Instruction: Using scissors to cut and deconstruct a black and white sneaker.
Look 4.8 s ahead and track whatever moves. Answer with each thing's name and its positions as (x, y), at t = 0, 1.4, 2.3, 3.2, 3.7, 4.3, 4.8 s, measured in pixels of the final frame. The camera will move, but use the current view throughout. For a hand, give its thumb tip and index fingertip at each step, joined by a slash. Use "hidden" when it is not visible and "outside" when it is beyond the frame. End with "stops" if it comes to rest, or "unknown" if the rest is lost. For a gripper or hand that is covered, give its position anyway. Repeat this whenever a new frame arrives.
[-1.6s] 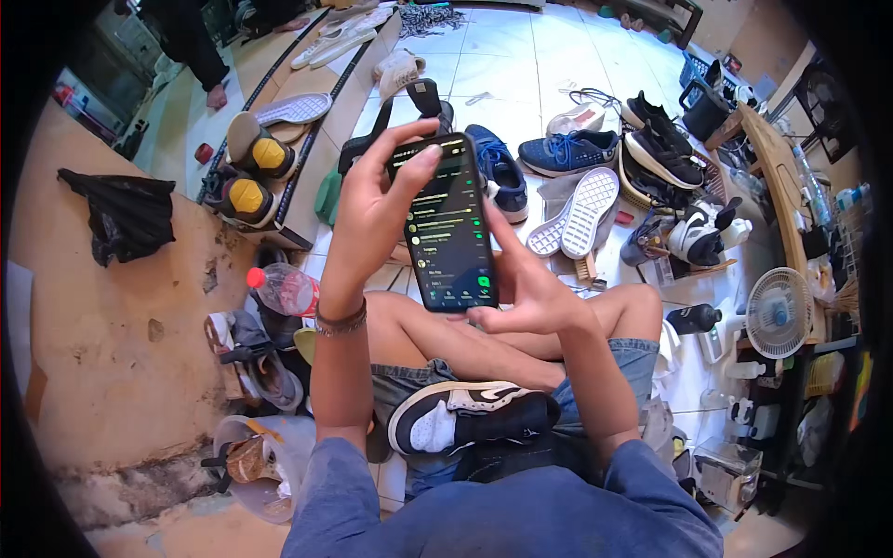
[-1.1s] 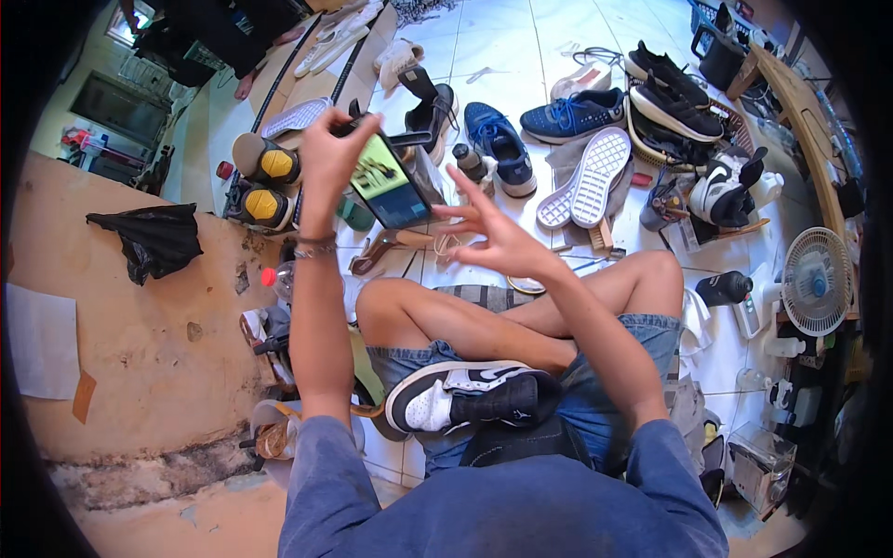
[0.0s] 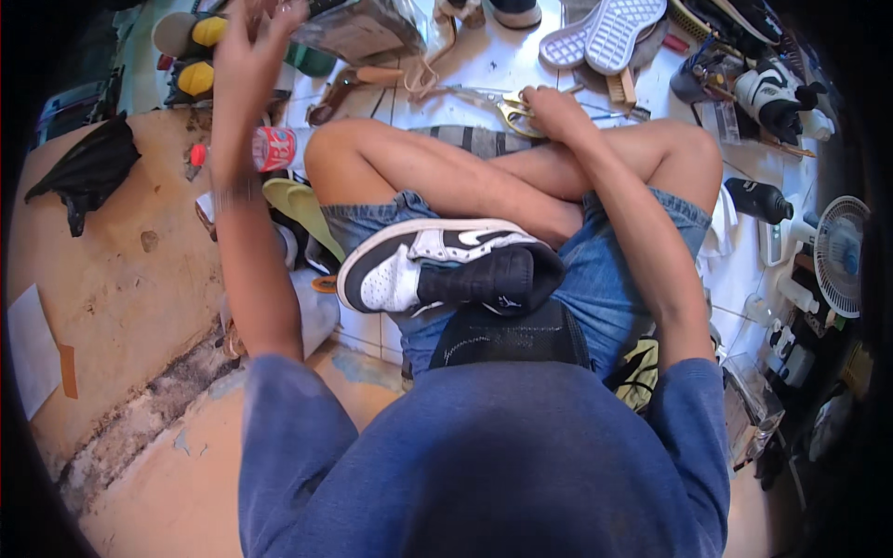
black and white Jordan sneaker: (446, 269) (490, 293) (489, 231) (500, 218) (502, 227) (502, 233) (496, 232)
gold-handled scissors: (502, 105) (498, 158) (527, 139) (495, 133) (585, 150) (594, 200) (571, 215)
left hand: (290, 10)/(285, 6) (408, 240)/(406, 225) (470, 242)/(460, 209) (474, 246)/(464, 210) (475, 252)/(466, 215) (470, 258)/(460, 220) (468, 258)/(453, 224)
right hand: (534, 110)/(530, 103) (455, 241)/(493, 208) (486, 148)/(505, 132) (461, 165)/(475, 152) (562, 164)/(600, 168) (558, 224)/(602, 248) (511, 227)/(564, 245)

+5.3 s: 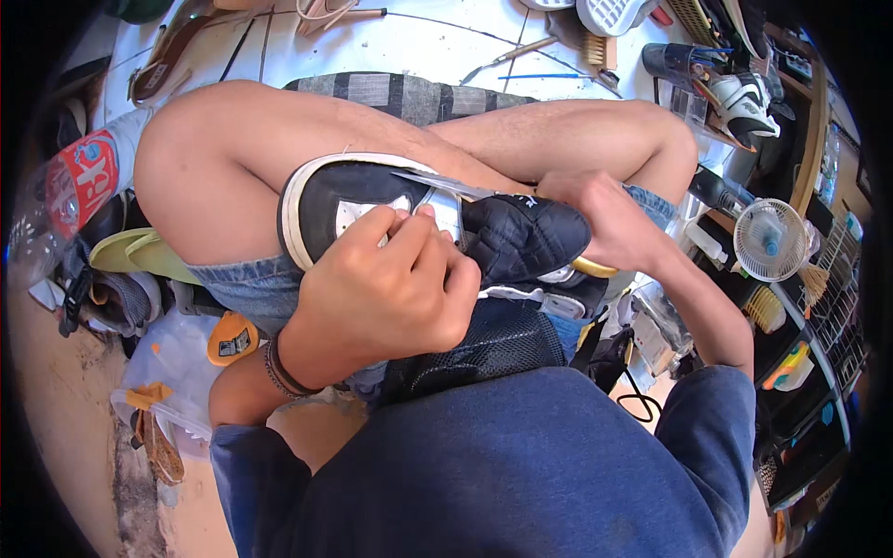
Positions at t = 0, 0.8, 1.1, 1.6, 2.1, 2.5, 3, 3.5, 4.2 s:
gold-handled scissors: (516, 212) (543, 205) (550, 204) (569, 197) (541, 205) (542, 210) (539, 221) (562, 212) (548, 226)
left hand: (427, 256)/(430, 254) (456, 273)/(439, 235) (443, 261)/(436, 235) (450, 276)/(440, 250) (443, 282)/(442, 258) (433, 268)/(445, 259) (438, 264)/(442, 262) stops
right hand: (538, 239)/(548, 205) (592, 263)/(565, 235) (588, 262)/(567, 224) (556, 243)/(587, 253) (566, 249)/(598, 210) (568, 257)/(581, 246) (573, 250)/(574, 234) (561, 240)/(641, 270) (557, 281)/(593, 238)

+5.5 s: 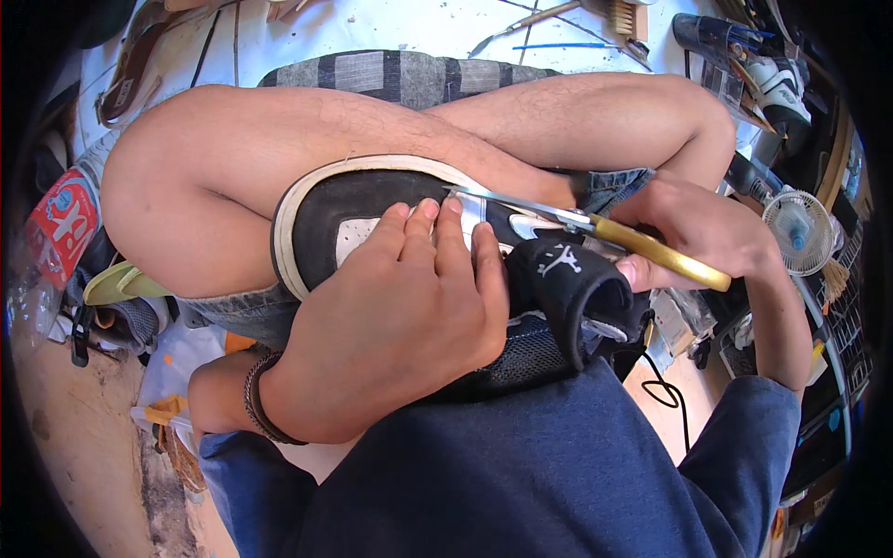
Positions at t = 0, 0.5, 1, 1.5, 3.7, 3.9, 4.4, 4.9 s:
black and white Jordan sneaker: (460, 244) (462, 245) (466, 251) (457, 284) (461, 291) stops
gold-handled scissors: (586, 223) (574, 236) (587, 236) (566, 258) (585, 258) (576, 256) (580, 260) (589, 258)
left hand: (443, 282)/(464, 233) (445, 302)/(471, 231) (456, 311)/(474, 234) (489, 328)/(483, 265) (540, 326)/(501, 272) (524, 319)/(496, 280) (539, 318)/(499, 279) (521, 333)/(506, 274)
right hand: (601, 287)/(631, 257) (572, 293)/(625, 285) (570, 294)/(679, 312) (558, 313)/(686, 319) (599, 340)/(649, 264) (577, 326)/(642, 276) (592, 315)/(644, 263) (587, 344)/(676, 297)

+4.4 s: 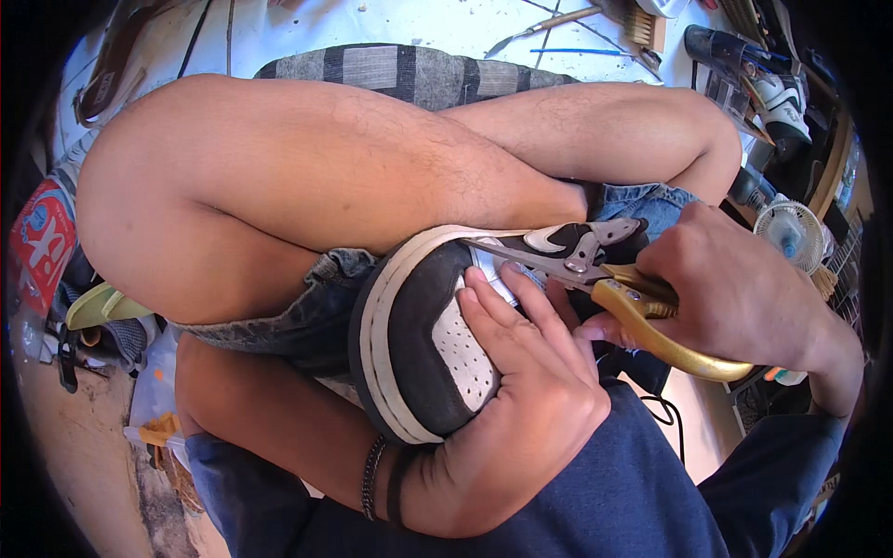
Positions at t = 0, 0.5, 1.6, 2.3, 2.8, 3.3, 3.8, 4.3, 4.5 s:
black and white Jordan sneaker: (481, 310) (477, 312) (477, 311) (477, 309) (485, 317) (492, 340) (497, 327) (475, 299) (489, 319)
gold-handled scissors: (597, 279) (605, 276) (617, 273) (597, 294) (688, 233) (596, 245) (603, 231) (583, 179) (593, 225)
left hand: (554, 335)/(516, 298) (538, 351)/(522, 292) (529, 352)/(521, 294) (498, 343)/(498, 308) (483, 348)/(494, 306) (435, 306)/(424, 254) (432, 280)/(415, 255) (421, 278)/(392, 236) (425, 345)/(399, 284)
right hand: (609, 335)/(657, 282) (606, 365)/(683, 313) (617, 354)/(665, 296) (597, 369)/(668, 318) (664, 319)/(670, 250) (551, 320)/(552, 242) (555, 306)/(574, 224) (545, 264)/(571, 163) (551, 290)/(589, 215)

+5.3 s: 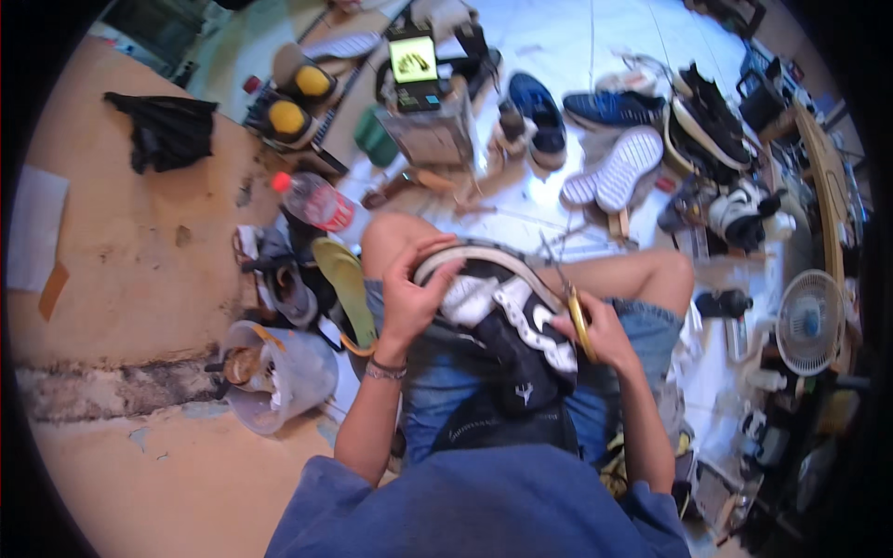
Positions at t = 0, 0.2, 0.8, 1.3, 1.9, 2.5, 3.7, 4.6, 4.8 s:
black and white Jordan sneaker: (495, 314) (497, 309) (496, 337) (515, 334) (622, 355) (590, 410) (570, 432) (570, 446) (557, 440)
gold-handled scissors: (571, 293) (560, 254) (565, 227) (578, 208) (676, 267) (631, 337) (608, 345) (625, 378) (609, 331)
left hand: (457, 263)/(449, 237) (474, 245)/(463, 202) (486, 239)/(473, 200) (496, 231)/(484, 197) (621, 274)/(621, 265) (574, 404)/(594, 341) (549, 448)/(552, 443) (522, 460)/(509, 452) (526, 436)/(521, 433)
right hand: (546, 319)/(566, 304) (522, 295)/(545, 274) (510, 257)/(535, 266) (538, 234)/(550, 256) (645, 286)/(653, 303) (589, 376)/(616, 366) (572, 374)/(586, 374) (596, 403)/(600, 386) (603, 379)/(609, 361)

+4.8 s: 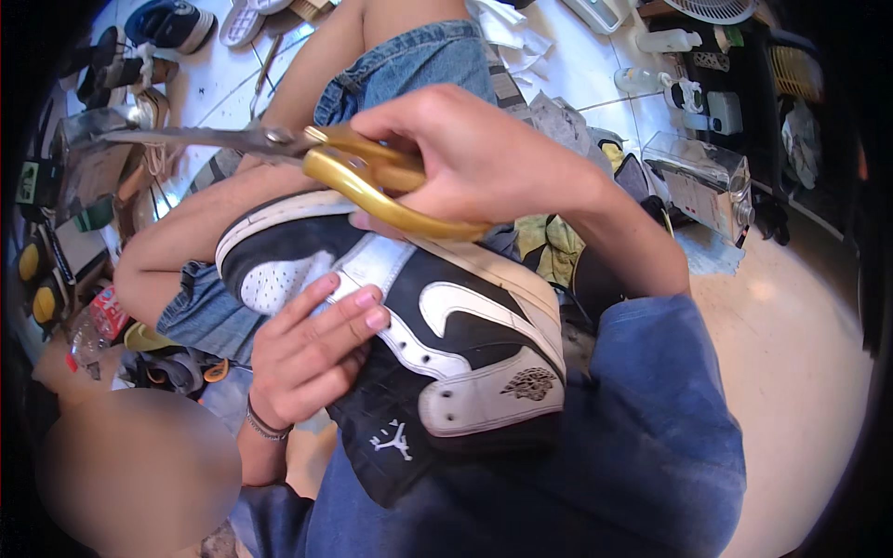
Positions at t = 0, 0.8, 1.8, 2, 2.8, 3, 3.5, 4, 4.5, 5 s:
black and white Jordan sneaker: (405, 321) (329, 334) (308, 361) (303, 355) (301, 352) (299, 358) (244, 274) (252, 263) (241, 243) (260, 248)
gold-handled scissors: (310, 148) (417, 74) (373, 85) (373, 85) (373, 85) (373, 85) (422, 86) (446, 90) (184, 229) (177, 215)
left hand: (361, 351)/(343, 364) (319, 353)/(329, 342) (312, 388)/(319, 382) (310, 385)/(317, 380) (307, 378)/(309, 364) (298, 382)/(300, 364) (249, 308)/(228, 260) (204, 246)/(201, 246) (188, 261)/(193, 266) (210, 255)/(218, 262)
right hand: (370, 212)/(373, 171) (448, 113)/(468, 76) (332, 282)/(305, 268) (332, 284)/(311, 264) (315, 282)/(299, 261) (320, 292)/(308, 269) (450, 106)/(460, 64) (483, 119)/(488, 87) (236, 288)/(286, 287) (208, 257)/(200, 188)

